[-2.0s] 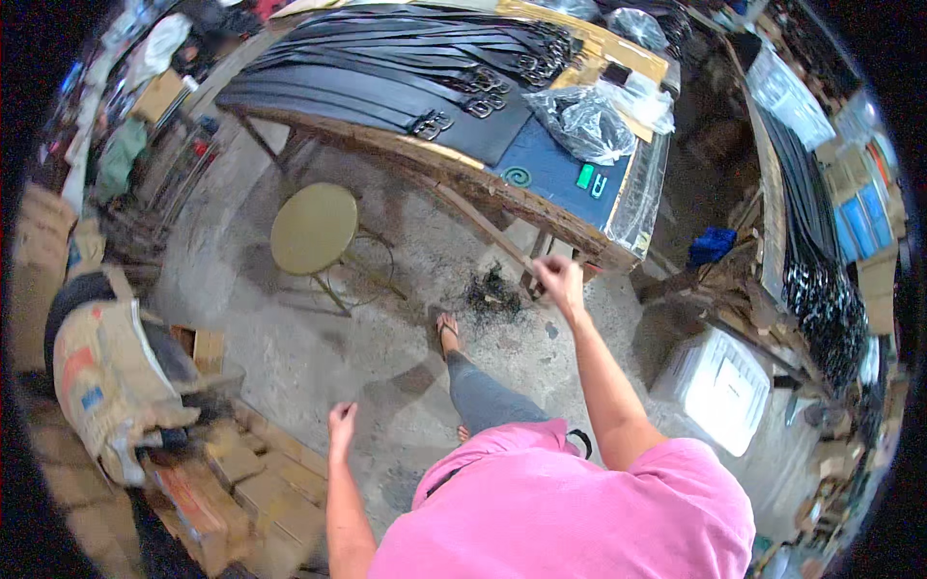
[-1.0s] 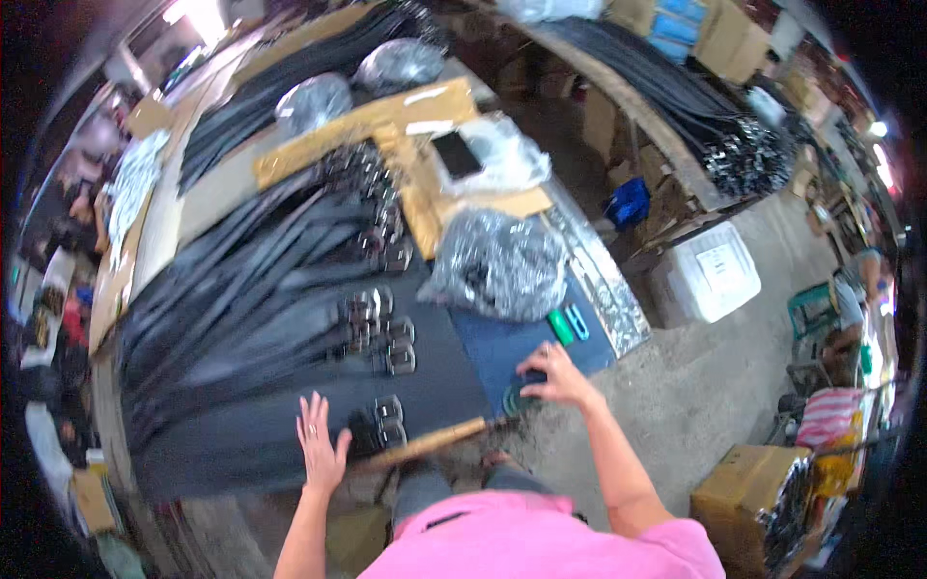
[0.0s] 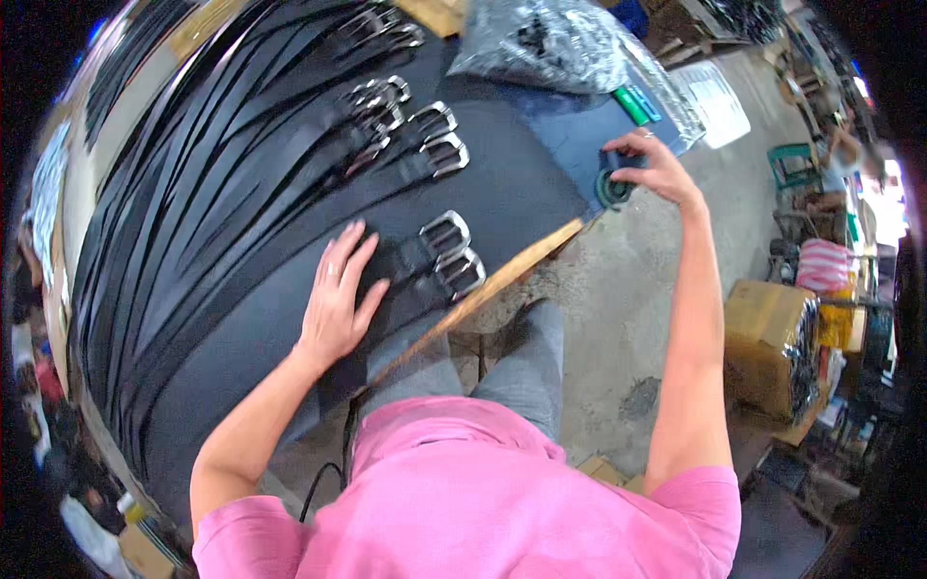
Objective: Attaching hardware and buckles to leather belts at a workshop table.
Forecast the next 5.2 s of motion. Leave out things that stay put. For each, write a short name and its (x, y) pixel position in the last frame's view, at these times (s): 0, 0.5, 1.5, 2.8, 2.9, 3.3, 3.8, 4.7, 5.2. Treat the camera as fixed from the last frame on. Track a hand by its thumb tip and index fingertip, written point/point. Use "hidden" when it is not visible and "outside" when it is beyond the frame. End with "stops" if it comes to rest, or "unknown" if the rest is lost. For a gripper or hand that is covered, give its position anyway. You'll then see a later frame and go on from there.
green mosquito coil: (614, 187) (617, 176) (661, 177) (574, 173) (554, 167) (534, 166) (523, 174) (525, 193) (531, 229)
black leather belt with buckle: (253, 256) (253, 256) (253, 256) (209, 293) (210, 299) (209, 308) (204, 296) (239, 326) (244, 322)
left hand: (380, 283)/(373, 237) (341, 258)/(343, 230) (353, 260)/(350, 255) (445, 165)/(433, 160) (444, 163)/(435, 158) (446, 161)/(432, 153) (439, 171)/(433, 166) (454, 250)/(449, 244) (463, 263)/(458, 257)
right hand: (617, 179)/(609, 150) (619, 163)/(623, 150) (667, 181)/(663, 174) (592, 187)/(574, 178) (567, 176)/(547, 171) (542, 170)/(528, 162) (529, 176)/(519, 163) (552, 199)/(530, 198) (554, 232)/(535, 226)

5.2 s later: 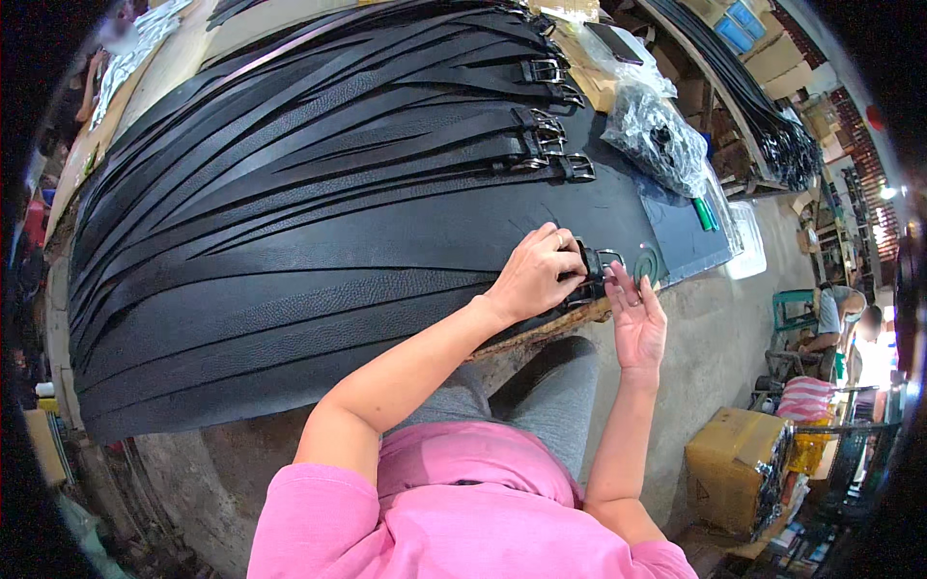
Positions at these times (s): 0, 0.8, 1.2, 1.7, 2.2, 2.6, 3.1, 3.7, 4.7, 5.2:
green mosquito coil: (645, 266) (654, 271) (611, 285) (597, 286) (596, 286) (602, 288) (627, 277) (640, 260) (606, 267) (616, 290)
black leather belt with buckle: (311, 256) (325, 257) (372, 250) (384, 255) (403, 242) (390, 254) (388, 244) (407, 250) stops
left hand: (577, 280)/(578, 273) (577, 276)/(575, 269) (567, 275)/(566, 268) (565, 272)/(563, 267) (566, 272)/(564, 265) (570, 273)/(569, 268) (564, 288)/(567, 281) (595, 251)/(586, 237) (583, 255)/(577, 248) (579, 266)/(585, 257)
right hand: (649, 280)/(636, 272) (654, 286)/(649, 278) (606, 299)/(609, 290) (595, 304)/(601, 294) (595, 304)/(602, 301) (598, 306)/(602, 293) (627, 288)/(622, 277) (638, 272)/(630, 283) (606, 280)/(609, 283) (613, 302)/(615, 298)

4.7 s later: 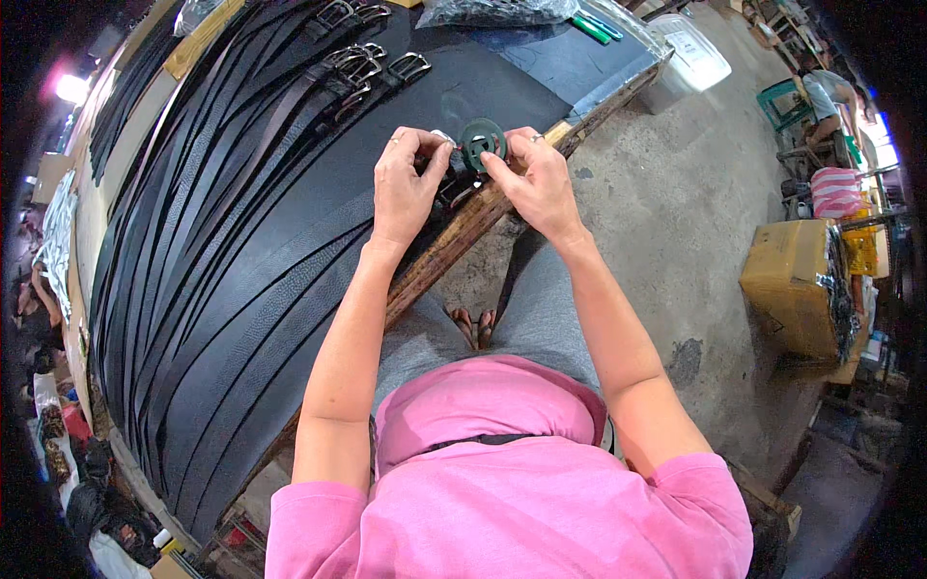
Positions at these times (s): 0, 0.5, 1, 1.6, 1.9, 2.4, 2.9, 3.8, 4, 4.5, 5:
green mosquito coil: (482, 145) (509, 160) (501, 163) (494, 165) (500, 159) (459, 152) (461, 152) (491, 133) (488, 129) (495, 134) (486, 136)
black leather belt with buckle: (275, 256) (264, 257) (269, 252) (269, 256) (267, 257) (260, 261) (260, 261) (259, 247) stops
left hand: (449, 148)/(440, 145) (448, 162)/(450, 149) (454, 167)/(451, 160) (453, 167)/(451, 159) (430, 155)/(426, 151) (424, 156)/(417, 153) (422, 156)/(415, 151) (430, 143)/(428, 142) (444, 141)/(428, 144) (422, 106)/(422, 131) (431, 127)/(421, 131)
right hand: (489, 157)/(500, 158) (511, 175)/(515, 170) (506, 181)/(512, 175) (499, 185)/(510, 181) (503, 175)/(510, 170) (468, 169)/(478, 162) (471, 168)/(482, 162) (493, 143)/(490, 152) (492, 141)/(491, 152) (499, 144)/(494, 145) (489, 149)/(489, 151)

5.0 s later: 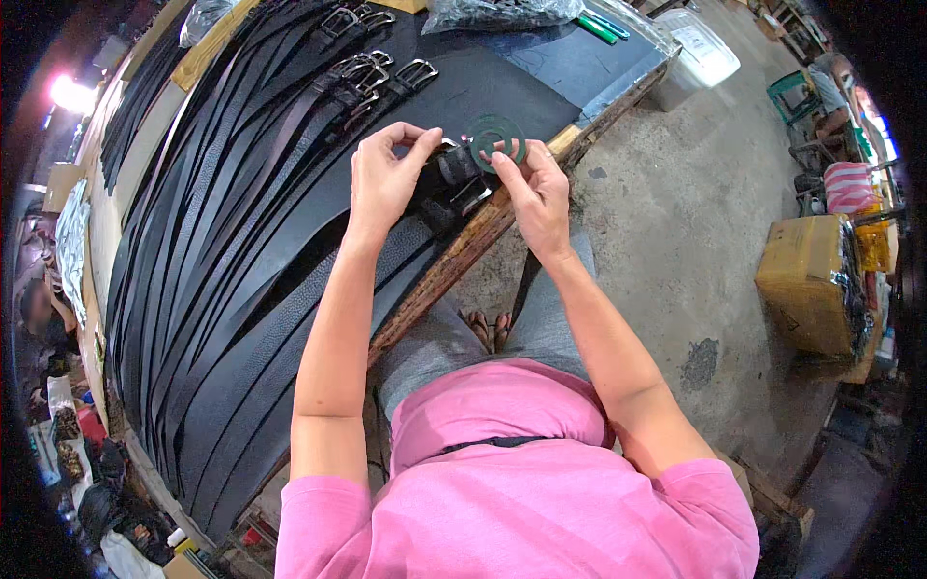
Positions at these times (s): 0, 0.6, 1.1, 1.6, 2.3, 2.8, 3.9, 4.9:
green mosquito coil: (495, 143) (474, 156) (472, 155) (499, 140) (512, 140) (488, 148) (481, 169) (502, 163)
left hand: (440, 135)/(431, 140) (439, 139)/(429, 148) (438, 140)/(428, 148) (428, 137)/(425, 135) (460, 153)/(444, 148) (454, 155)/(442, 153) (440, 169)/(434, 167) (465, 162)/(456, 162)
right hand: (499, 157)/(499, 158) (479, 170)/(489, 168) (477, 171)/(485, 167) (499, 157)/(504, 162) (513, 150)/(519, 169) (496, 162)/(515, 169) (488, 186)/(496, 178) (509, 180)/(513, 173)

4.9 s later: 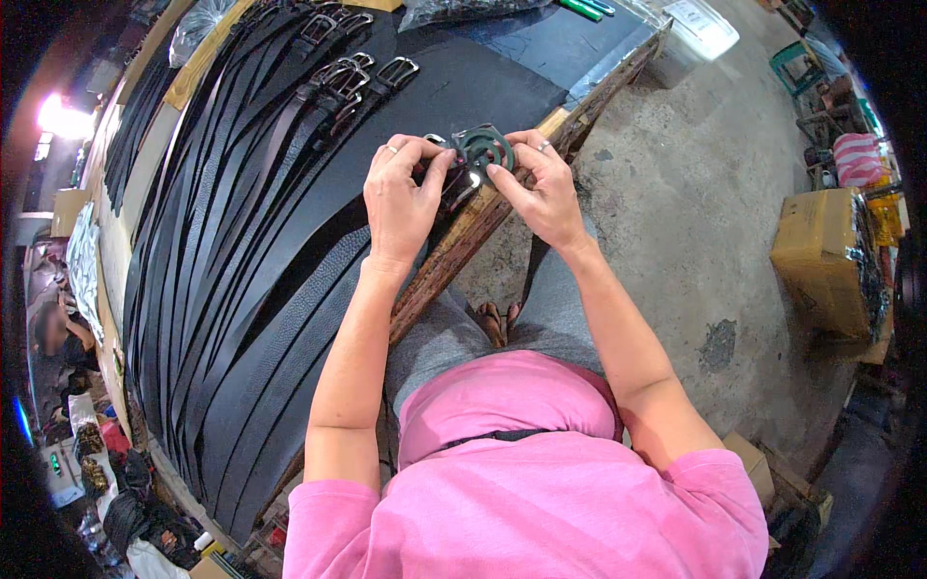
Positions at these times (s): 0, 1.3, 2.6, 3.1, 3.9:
green mosquito coil: (487, 153) (564, 16) (378, 46) (432, 95) (488, 88)
black leather belt with buckle: (287, 275) (214, 340) (279, 301) (265, 337) (265, 320)
left hand: (447, 156)/(439, 157) (212, 351)/(209, 340) (159, 449)/(162, 442) (223, 275)/(208, 264) (334, 89)/(313, 74)
right hand: (495, 170)/(499, 162) (629, 23)/(589, 15) (426, 42)/(402, 62) (447, 94)/(444, 99) (495, 97)/(499, 106)

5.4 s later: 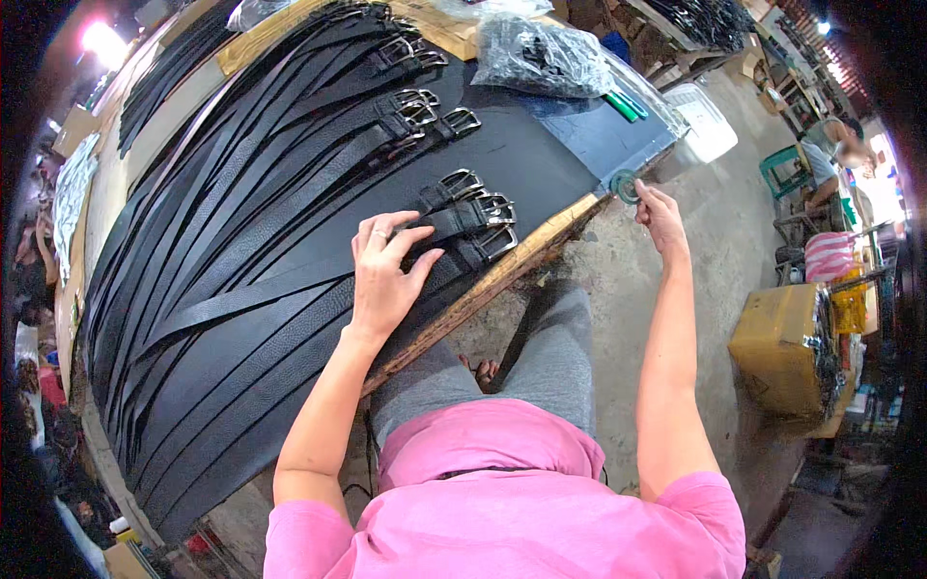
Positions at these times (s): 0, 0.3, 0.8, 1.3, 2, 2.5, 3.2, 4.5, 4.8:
green mosquito coil: (626, 185) (613, 170) (494, 220) (482, 227) (517, 208) (528, 208) (523, 210) (505, 213) (510, 220)
left hand: (435, 254)/(426, 232) (459, 240)/(456, 223) (449, 236)/(442, 231) (448, 233)/(443, 230) (452, 232)/(444, 229) (464, 185)/(443, 203) (462, 211)/(456, 201) (469, 258)/(459, 244) (460, 225)/(462, 213)
right hand: (641, 182)/(636, 192) (625, 188)/(616, 189) (504, 236)/(507, 234) (492, 243)/(509, 247) (521, 219)/(518, 225) (531, 219)/(527, 232) (526, 222)/(523, 234) (516, 229)/(521, 232) (516, 236)/(520, 236)

